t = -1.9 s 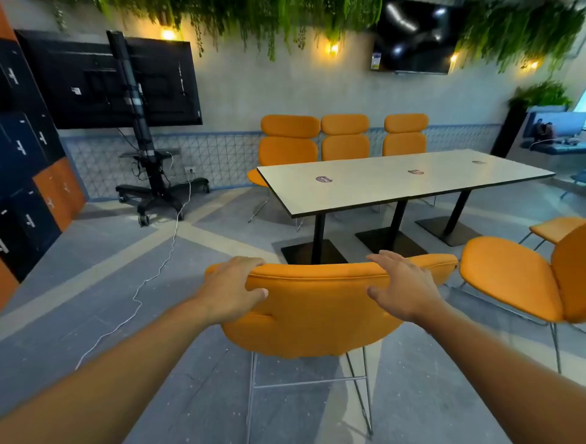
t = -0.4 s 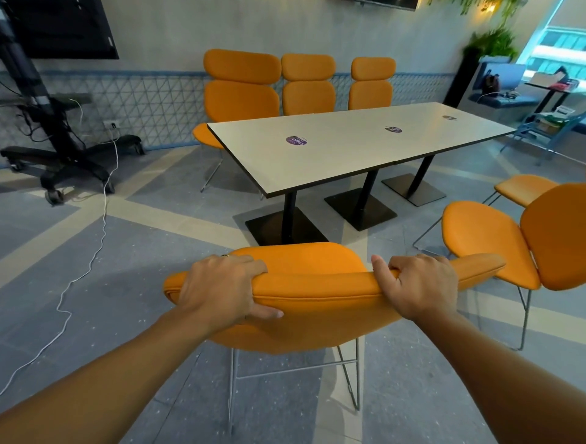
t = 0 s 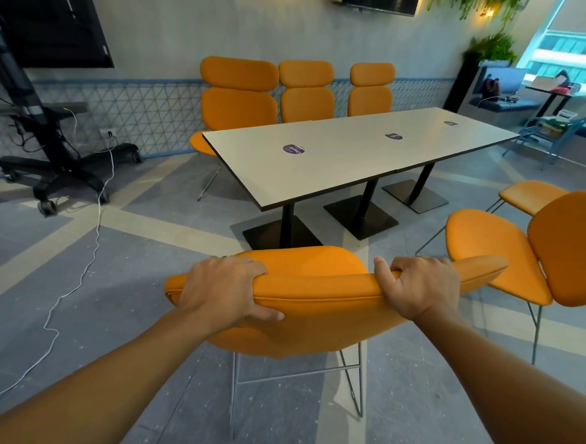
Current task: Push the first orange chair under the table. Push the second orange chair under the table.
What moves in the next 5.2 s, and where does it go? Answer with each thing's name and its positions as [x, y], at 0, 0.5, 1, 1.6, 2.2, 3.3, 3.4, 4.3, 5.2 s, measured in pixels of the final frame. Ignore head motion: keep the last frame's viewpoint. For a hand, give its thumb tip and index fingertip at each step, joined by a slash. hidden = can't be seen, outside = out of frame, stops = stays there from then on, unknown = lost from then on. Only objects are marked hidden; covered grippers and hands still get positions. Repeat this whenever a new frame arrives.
orange padded chair with metal legs: [307, 313] [320, 287] [330, 270] [335, 249] [333, 241] [335, 232] [334, 232] [328, 241] [328, 241]
left hand: [289, 314]/[263, 282] [331, 254]/[306, 232] [361, 219]/[329, 211] [360, 192]/[334, 185] [368, 175]/[345, 170] [383, 167]/[360, 163] [383, 167]/[359, 163] [337, 144]/[331, 147] [208, 129]/[207, 131]
right hand: [380, 257]/[398, 290] [397, 213]/[408, 239] [408, 187]/[418, 210] [403, 164]/[411, 183] [400, 149]/[408, 167] [405, 141]/[410, 155] [405, 141]/[409, 155] [363, 136]/[362, 142] [234, 124]/[232, 130]

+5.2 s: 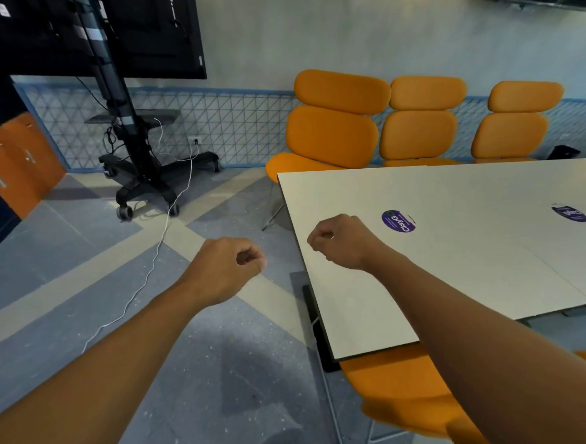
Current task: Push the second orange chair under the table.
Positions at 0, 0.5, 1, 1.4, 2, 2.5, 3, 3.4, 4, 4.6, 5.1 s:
orange padded chair with metal legs: [331, 137] [331, 137] [331, 137] [331, 137] [331, 137] [331, 137] [331, 137] [331, 137] [328, 140] [319, 139] [322, 140]
left hand: [265, 259]/[264, 259] [237, 182]/[237, 184] [220, 142]/[220, 143] [212, 113]/[213, 113] [245, 86]/[246, 86] [264, 77]/[264, 78] [281, 77]/[281, 79] [300, 80]/[301, 82] [321, 78]/[323, 80] [334, 73]/[336, 74] [346, 67]/[353, 69]
right hand: [317, 238]/[312, 246] [272, 187]/[271, 192] [262, 149]/[260, 152] [250, 123]/[249, 126] [268, 97]/[268, 100] [286, 82]/[290, 82] [303, 78]/[310, 81] [325, 70]/[333, 77] [334, 72]/[345, 74] stops

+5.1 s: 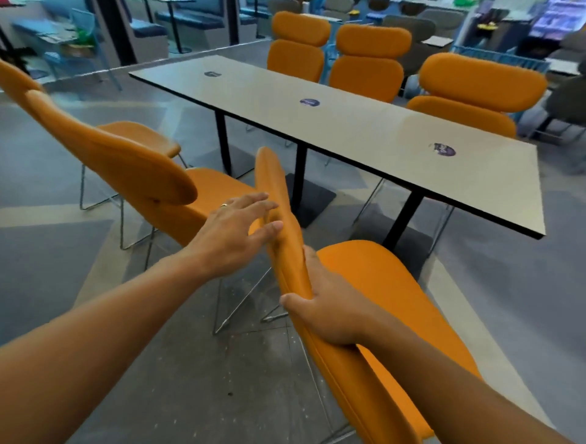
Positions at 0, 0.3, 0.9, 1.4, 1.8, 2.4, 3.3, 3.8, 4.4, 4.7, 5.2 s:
orange padded chair with metal legs: [348, 316] [342, 314] [341, 306] [334, 308] [319, 313] [343, 314] [369, 280] [381, 257] [385, 235] [390, 230] [398, 223]
left hand: [282, 222]/[281, 199] [306, 213]/[298, 230] [296, 195]/[287, 217] [288, 196]/[264, 223] [261, 212]/[248, 242] [304, 288]/[298, 251] [354, 231]/[341, 204] [395, 205]/[372, 183] [397, 174]/[377, 158] [405, 166]/[383, 152] [421, 157]/[398, 145]
right hand: [276, 295]/[302, 241] [277, 292]/[306, 242] [278, 267]/[313, 307] [261, 292]/[314, 315] [250, 317]/[312, 334] [344, 328]/[402, 348] [392, 251]/[437, 266] [432, 217]/[466, 227] [426, 184]/[454, 192] [433, 176]/[460, 187] [448, 166]/[472, 175]

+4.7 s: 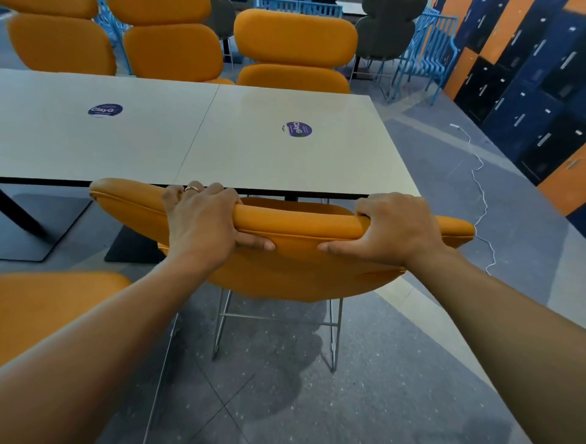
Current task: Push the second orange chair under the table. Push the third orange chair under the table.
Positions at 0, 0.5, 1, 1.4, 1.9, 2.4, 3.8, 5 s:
orange padded chair with metal legs: [288, 258] [293, 240] [297, 238] [300, 238] [287, 226] stops
orange padded chair with metal legs: [41, 307] [41, 307] [41, 307] [41, 307] [41, 307] [41, 307] outside outside
left hand: [279, 239]/[236, 210] [294, 202]/[252, 182] [294, 196]/[263, 172] [251, 206]/[237, 175] [19, 345]/[20, 328] outside unknown
right hand: [328, 243]/[361, 229] [335, 203]/[362, 195] [338, 196]/[359, 191] [309, 185]/[308, 170] [109, 346]/[117, 305] outside unknown

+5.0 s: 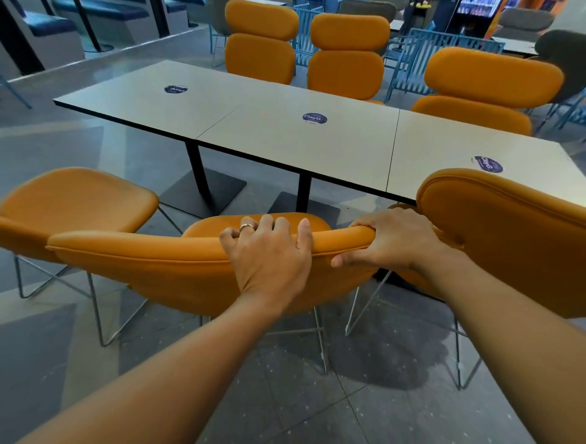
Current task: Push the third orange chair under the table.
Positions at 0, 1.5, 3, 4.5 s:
orange padded chair with metal legs: [238, 273] [283, 265] [293, 219] [299, 204]
left hand: [305, 219]/[288, 242] [236, 248]/[218, 207] [263, 159]/[249, 139] [267, 137]/[254, 121]
right hand: [334, 258]/[347, 233] [321, 210]/[341, 249] [325, 130]/[334, 160] [326, 115]/[333, 141]

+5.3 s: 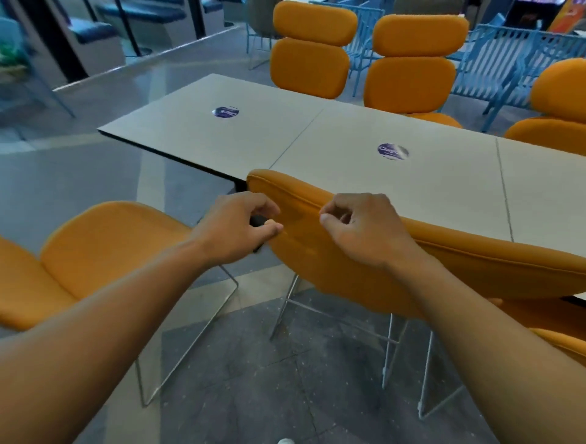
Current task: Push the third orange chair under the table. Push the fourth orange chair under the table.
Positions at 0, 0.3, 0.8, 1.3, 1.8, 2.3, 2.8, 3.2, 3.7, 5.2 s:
orange padded chair with metal legs: [73, 270] [73, 270] [73, 270] [73, 270] outside outside outside outside outside outside
left hand: [285, 225]/[282, 211] [185, 259]/[182, 246] outside outside outside outside outside outside outside outside
right hand: [323, 214]/[318, 219] [242, 266]/[241, 254] [62, 340]/[76, 319] outside outside outside outside outside [2, 254]/[32, 218] outside

